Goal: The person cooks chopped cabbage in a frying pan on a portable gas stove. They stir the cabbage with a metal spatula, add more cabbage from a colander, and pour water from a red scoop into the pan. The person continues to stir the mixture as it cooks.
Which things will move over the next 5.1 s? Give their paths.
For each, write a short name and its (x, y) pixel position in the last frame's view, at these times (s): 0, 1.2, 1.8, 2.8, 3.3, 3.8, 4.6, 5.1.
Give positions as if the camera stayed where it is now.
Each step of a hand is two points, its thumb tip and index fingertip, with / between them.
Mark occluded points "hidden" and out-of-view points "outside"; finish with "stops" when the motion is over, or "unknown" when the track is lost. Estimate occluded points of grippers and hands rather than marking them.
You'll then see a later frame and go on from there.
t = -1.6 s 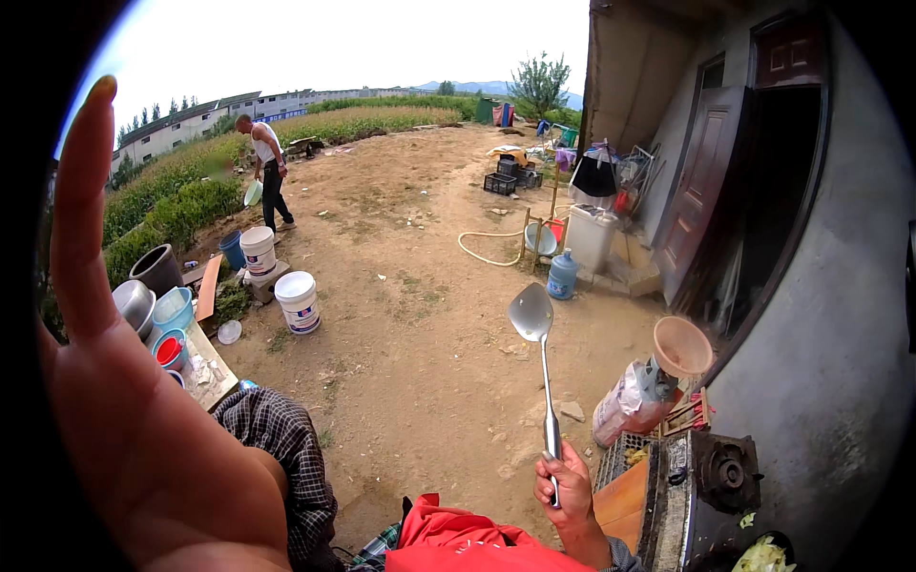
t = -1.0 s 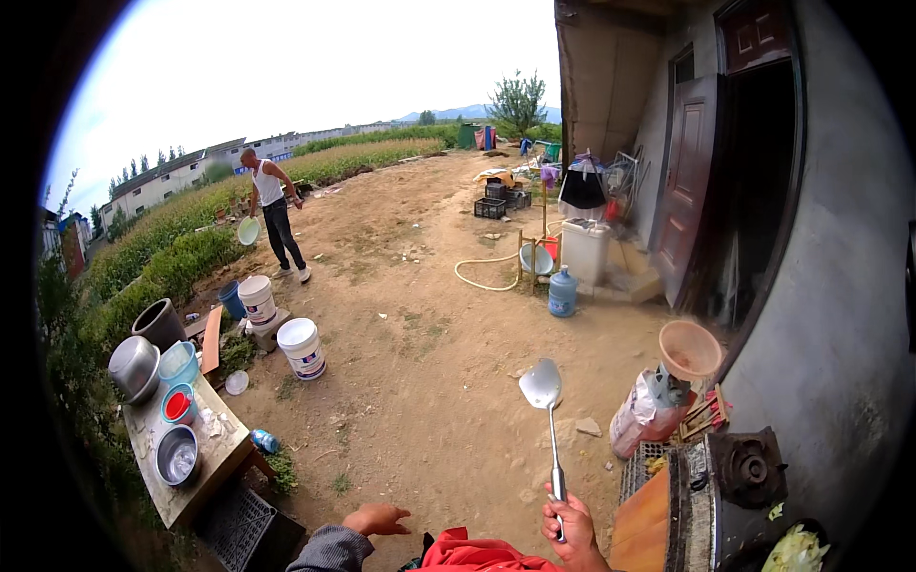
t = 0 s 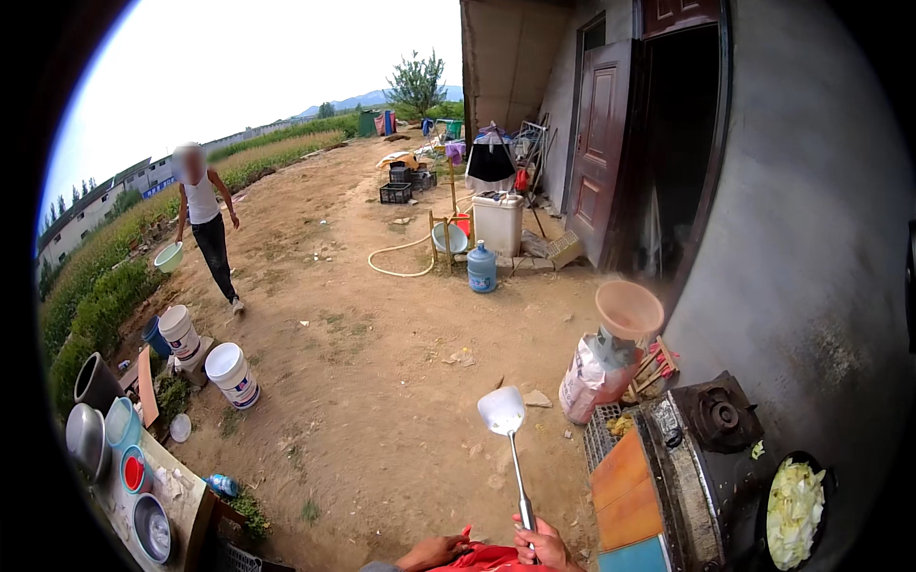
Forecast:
long metal spatula: (515, 460) (497, 482) (509, 483) outside outside outside outside outside
black frying pan with chopped cabbage: (794, 513) (794, 513) (794, 513) (794, 513) (784, 571) (778, 568) (785, 563) (796, 561)
left hand: (466, 548)/(471, 544) (470, 536)/(469, 525) (489, 550)/(493, 547) (737, 540)/(727, 561) (749, 560)/(739, 571) (760, 550)/(751, 560) (760, 543)/(749, 556) (754, 550)/(745, 559)
right hand: (518, 529)/(512, 520) (503, 533)/(500, 529) (502, 543)/(502, 539) outside outside outside outside outside

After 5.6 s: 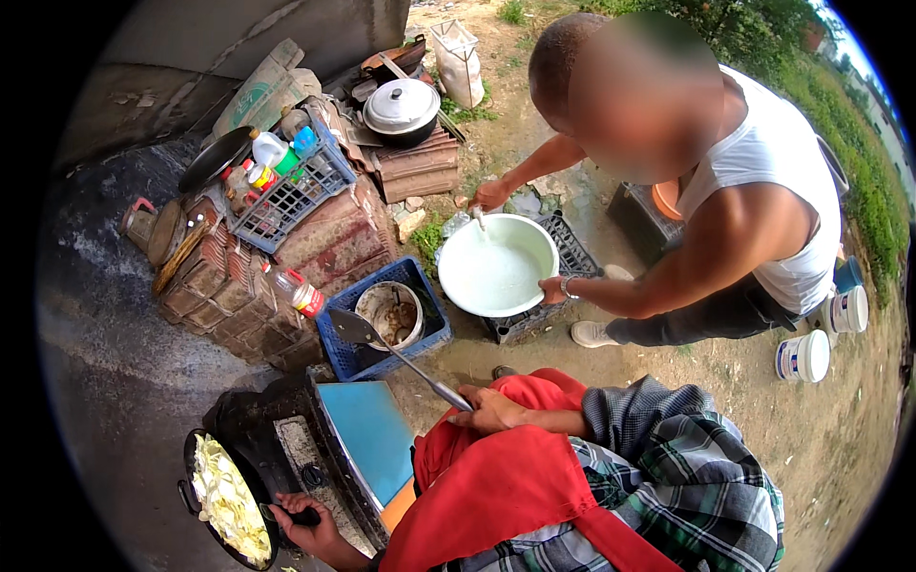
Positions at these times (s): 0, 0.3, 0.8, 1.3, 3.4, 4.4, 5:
black frying pan with chopped cabbage: (232, 499) (231, 503) (229, 494) (224, 480) (227, 488) (229, 491) (231, 496)

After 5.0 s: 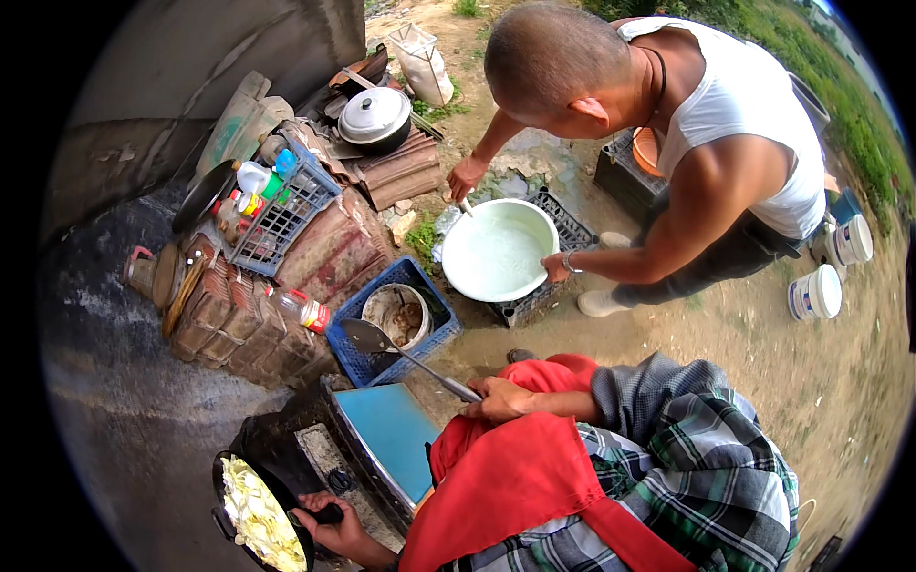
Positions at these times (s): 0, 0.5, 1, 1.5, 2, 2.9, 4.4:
long metal spatula: (415, 362) (414, 360) (416, 362) (420, 357) (418, 367) (239, 432) (217, 458)
black frying pan with chopped cabbage: (263, 515) (263, 517) (256, 496) (246, 473) (268, 522) (281, 519) (269, 500)
left hand: (292, 509)/(297, 498) (292, 509)/(297, 498) (292, 513)/(301, 505) (293, 510)/(301, 503) (299, 508)/(304, 499) (325, 522)/(323, 500) unknown
right hand: (463, 414)/(470, 403) (468, 413)/(475, 404) (466, 413)/(473, 402) (468, 408)/(473, 396) (472, 414)/(477, 407) (299, 398)/(277, 390) (209, 404)/(200, 412)

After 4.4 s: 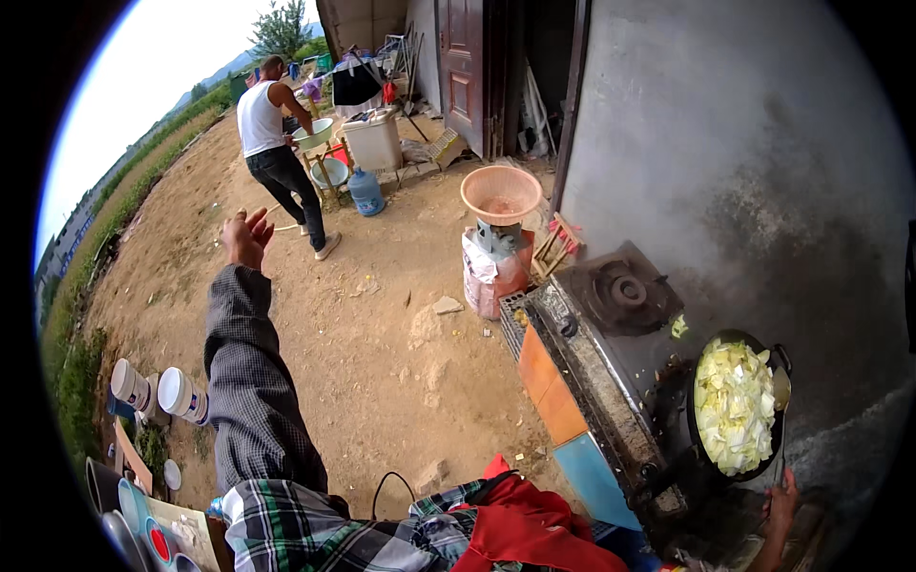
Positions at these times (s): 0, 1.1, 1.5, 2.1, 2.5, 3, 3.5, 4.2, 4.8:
long metal spatula: (781, 436) (777, 431) (774, 435) (757, 451) (797, 430) (782, 396) (768, 425) (783, 456) (770, 452)
black frying pan with chopped cabbage: (734, 408) (718, 399) stops
left hand: (261, 204)/(261, 207) (653, 476)/(650, 480) stops
right hand: (780, 495)/(793, 477) (774, 476)/(777, 461) (759, 495)/(778, 473) (724, 540)/(750, 517) (796, 480)/(801, 465) (799, 442)/(798, 423) (754, 500)/(771, 471) (752, 540)/(773, 514) (754, 504)/(762, 489)

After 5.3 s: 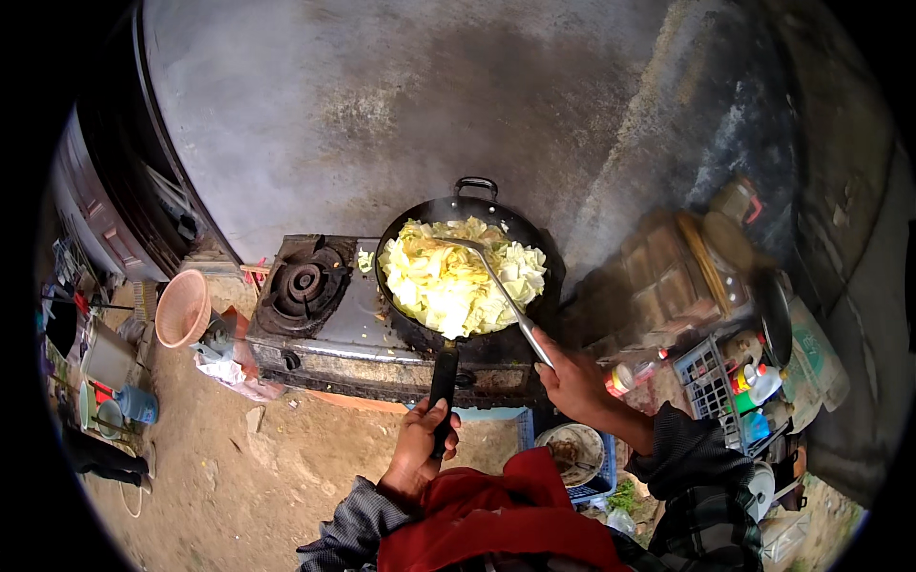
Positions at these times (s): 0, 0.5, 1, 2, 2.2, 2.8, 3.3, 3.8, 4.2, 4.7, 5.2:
long metal spatula: (502, 290) (556, 241) (513, 246) (481, 301) (535, 278) (579, 286) (553, 280) (576, 265) (539, 296) (500, 302) (551, 296)
left hand: (437, 404)/(441, 410) (434, 410)/(440, 411) (440, 409)/(447, 411) (442, 402)/(446, 408) (441, 402)/(444, 408) (441, 404)/(444, 410) (443, 409)/(446, 413) (443, 404)/(444, 410) (447, 402)/(448, 408) (455, 406)/(460, 405) (439, 359)/(434, 342)
right hand: (540, 366)/(538, 327) (603, 278)/(596, 260) (558, 257)/(545, 251) (543, 382)/(531, 349) (607, 355)/(595, 313) (679, 305)/(643, 282) (626, 306)/(599, 287) (677, 293)/(647, 268) (665, 303)/(627, 285) (566, 314)/(557, 298) (648, 319)/(624, 296)

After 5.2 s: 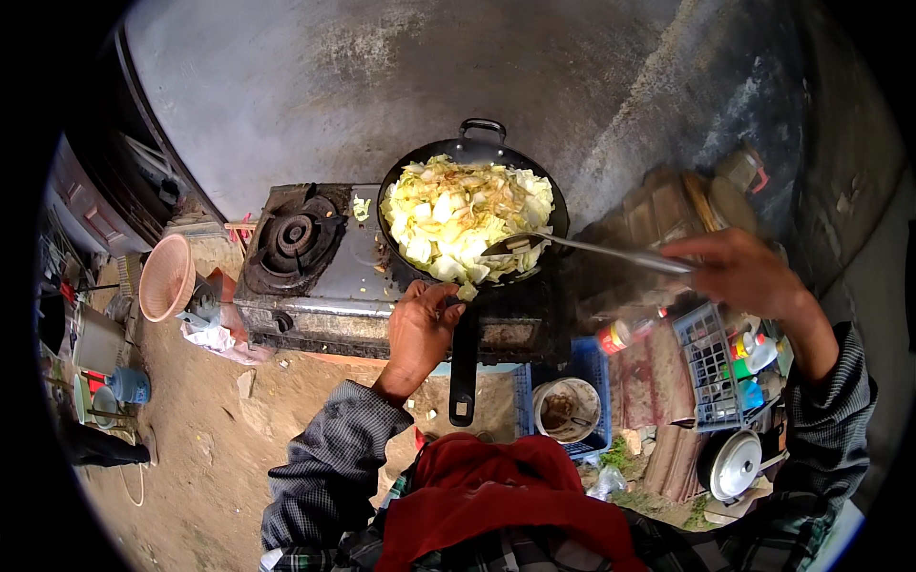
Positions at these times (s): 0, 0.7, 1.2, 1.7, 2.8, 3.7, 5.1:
long metal spatula: (594, 249) (621, 257) (569, 239) (477, 224) (472, 209) (512, 160) (586, 221)
left hand: (458, 313)/(453, 295) (459, 277)/(454, 279) (458, 324)/(448, 306) (475, 367)/(463, 344) (478, 368)/(466, 343) (477, 367)/(467, 342) (460, 369)/(457, 353)
right hand: (695, 283)/(669, 256) (711, 320)/(694, 289) (674, 304)/(655, 263) (593, 251)/(549, 230) (581, 227)/(544, 210) (587, 183)/(564, 161) (633, 278)/(627, 252)

